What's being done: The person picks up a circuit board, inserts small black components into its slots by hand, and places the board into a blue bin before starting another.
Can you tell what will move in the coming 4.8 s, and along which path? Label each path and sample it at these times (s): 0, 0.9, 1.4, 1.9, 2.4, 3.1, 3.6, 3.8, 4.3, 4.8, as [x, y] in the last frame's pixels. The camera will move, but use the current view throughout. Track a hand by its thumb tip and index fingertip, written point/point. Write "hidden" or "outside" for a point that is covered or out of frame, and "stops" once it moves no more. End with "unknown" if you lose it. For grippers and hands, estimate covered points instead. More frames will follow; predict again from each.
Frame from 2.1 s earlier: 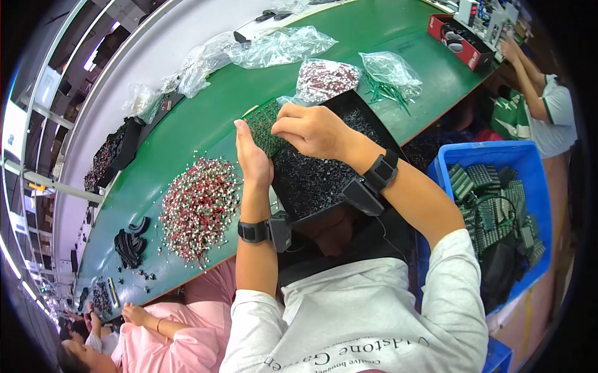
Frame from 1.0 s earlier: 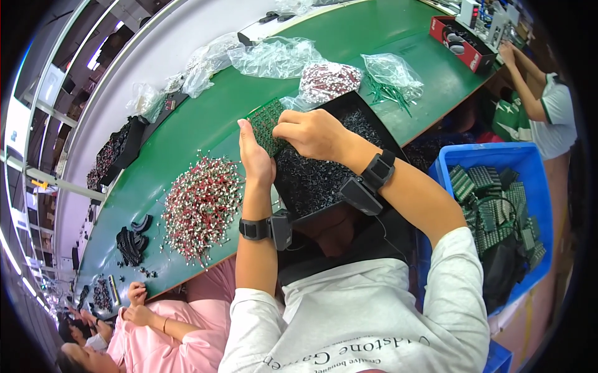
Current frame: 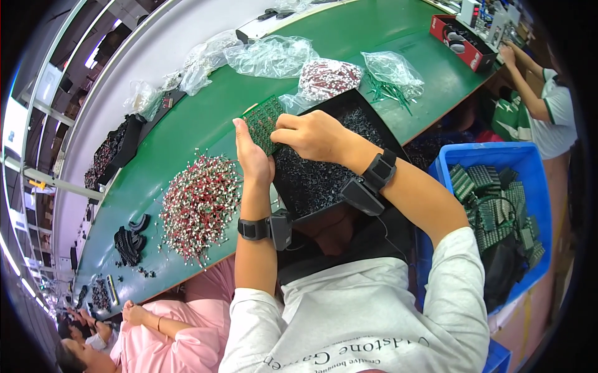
left hand: [233, 120]/[256, 105] [227, 121]/[250, 105] [239, 117]/[266, 104] [247, 115]/[274, 106] [244, 116]/[271, 102] [238, 118]/[262, 103] [239, 118]/[261, 102] [231, 119]/[259, 101] stops
right hand: [289, 140]/[282, 140] [286, 141]/[279, 139] [276, 126]/[272, 123] [280, 118]/[278, 116] [276, 129]/[274, 125] [276, 133]/[274, 130] [278, 126]/[275, 123] [281, 142]/[281, 140] [278, 136]/[272, 134] [276, 133]/[272, 129]

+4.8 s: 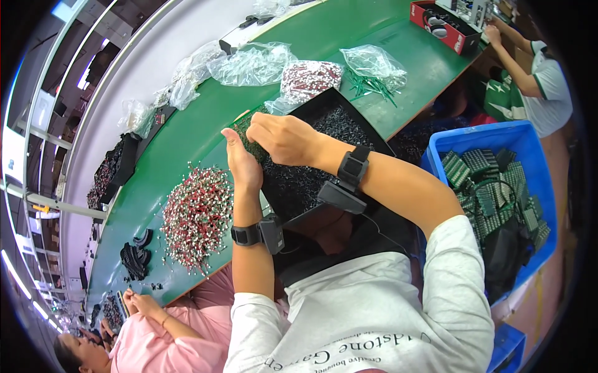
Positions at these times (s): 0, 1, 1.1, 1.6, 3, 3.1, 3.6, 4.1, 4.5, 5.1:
left hand: [220, 129]/[243, 112] [216, 131]/[240, 113] [215, 132]/[239, 113] [217, 131]/[241, 112] [211, 135]/[237, 115] [210, 135]/[236, 114] [210, 135]/[242, 108] [222, 130]/[254, 104] [220, 129]/[257, 111] [222, 130]/[258, 109]
right hand: [261, 141]/[256, 137] [266, 147]/[260, 143] [267, 149]/[262, 145] [266, 148]/[258, 146] [268, 154]/[260, 153] [268, 154]/[261, 152] [259, 139]/[255, 137] [258, 139]/[253, 136] [258, 132]/[256, 132] [260, 141]/[256, 139]

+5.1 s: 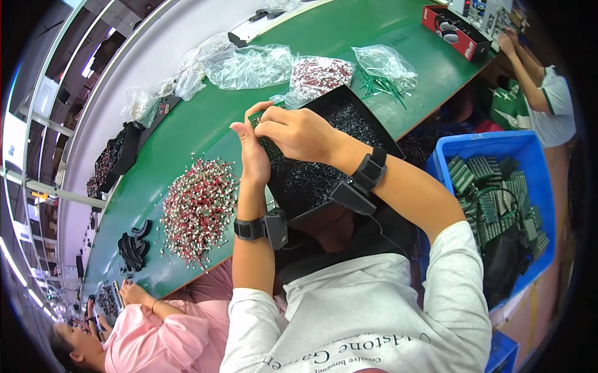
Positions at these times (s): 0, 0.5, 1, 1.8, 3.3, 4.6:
green circuit board panel: [266, 141] [262, 138] [261, 139] [261, 129] [255, 127] [253, 126]
left hand: [230, 122]/[268, 103] [220, 125]/[261, 104] [228, 124]/[262, 105] [228, 122]/[263, 106] [220, 122]/[251, 98] [222, 122]/[252, 99]
right hand: [269, 135]/[265, 133] [269, 138]/[263, 136] [269, 138]/[266, 136] [268, 140]/[265, 139] [275, 139]/[272, 138] [268, 150]/[262, 148]

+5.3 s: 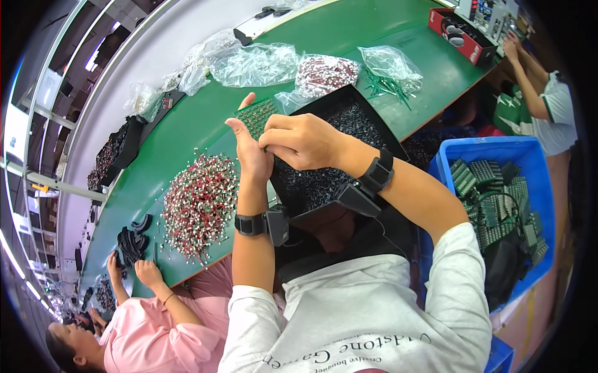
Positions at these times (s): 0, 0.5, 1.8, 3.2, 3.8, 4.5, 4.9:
green circuit board panel: [258, 120] [256, 123] [405, 84] [393, 104] stops
green circuit board panel: [462, 177] [462, 177] [462, 177] [462, 177] [462, 177] [467, 168] [486, 158]
left hand: [225, 118]/[255, 95] [223, 116]/[254, 95] [426, 250]/[408, 199] [321, 217]/[320, 210] [338, 216]/[334, 205] [358, 239]/[352, 227] [357, 232]/[353, 230]
right hand: [273, 148]/[268, 144] [273, 142]/[270, 140] [418, 87]/[411, 74] [395, 103]/[402, 97] [464, 186]/[474, 158] [461, 186]/[475, 159] [472, 169]/[491, 146]

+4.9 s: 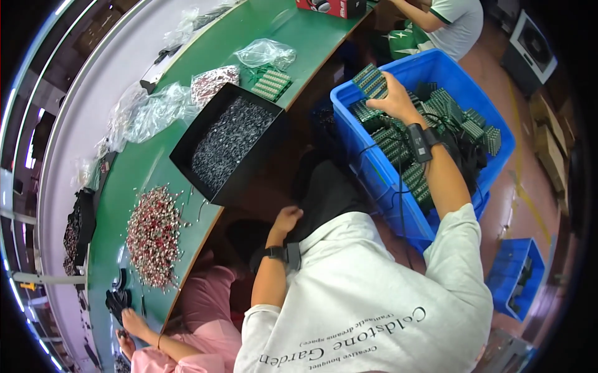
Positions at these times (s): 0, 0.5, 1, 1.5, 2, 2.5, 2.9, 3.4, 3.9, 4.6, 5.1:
green circuit board panel: [372, 82] [394, 54] [392, 90] outside [300, 15] [297, 90] [269, 93] [287, 95] [284, 71] [172, 69] [172, 103]
empty clear plastic bag: [161, 112] [161, 112] [161, 112] [161, 112] [161, 112] [161, 112] [161, 112] [124, 179] [96, 106] [156, 111] [160, 128]
left hand: [302, 210]/[299, 210] [378, 249]/[386, 243] [287, 227]/[286, 226] [290, 149]/[293, 150] [289, 191]/[291, 190] [253, 220]/[252, 208] [141, 187]/[132, 185] [149, 173]/[139, 169] [115, 108]/[113, 109] [168, 122]/[168, 116] [180, 120]/[182, 121]
right hand: [369, 100]/[378, 73] [369, 72]/[397, 36] [359, 96]/[370, 48] [355, 30]/[372, 0] [344, 60]/[352, 17] [321, 109]/[310, 71] [289, 125]/[272, 81] [310, 147]/[296, 94] [311, 111]/[316, 82] [213, 85]/[194, 79] [212, 99]/[192, 99]

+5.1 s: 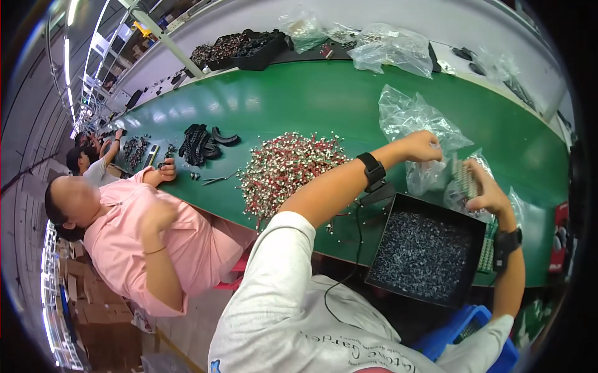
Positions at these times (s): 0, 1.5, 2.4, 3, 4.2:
green circuit board panel: [464, 177] [528, 293] [492, 245] [500, 243] [498, 249]
empty clear plastic bag: [420, 128] [472, 160] stops
left hand: [439, 157]/[437, 155] [352, 263]/[359, 257] [371, 238]/[364, 237] [374, 236]/[367, 234] [318, 295]/[323, 290]
right hand: [472, 207]/[465, 167] [507, 303]/[534, 266] [487, 254]/[500, 237] [489, 248]/[503, 234] [485, 257]/[506, 246]

